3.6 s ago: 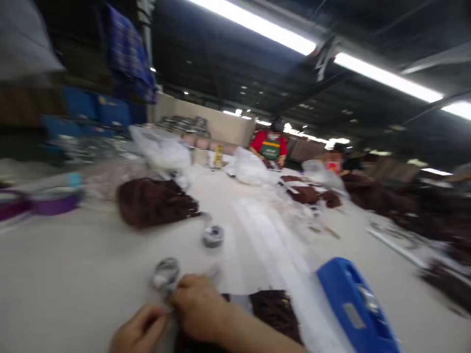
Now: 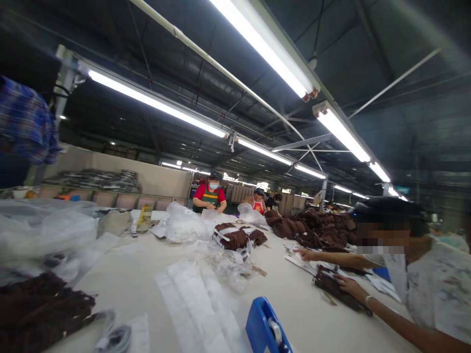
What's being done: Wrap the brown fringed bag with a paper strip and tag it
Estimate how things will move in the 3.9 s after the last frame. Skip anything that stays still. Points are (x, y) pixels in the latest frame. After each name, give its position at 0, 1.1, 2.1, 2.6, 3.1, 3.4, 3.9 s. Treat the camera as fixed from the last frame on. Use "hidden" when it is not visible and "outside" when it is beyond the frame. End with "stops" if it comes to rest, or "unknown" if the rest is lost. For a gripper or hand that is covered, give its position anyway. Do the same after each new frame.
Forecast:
translucent white paper strip: (138, 334) (138, 334) (138, 334) (138, 334) outside outside hidden

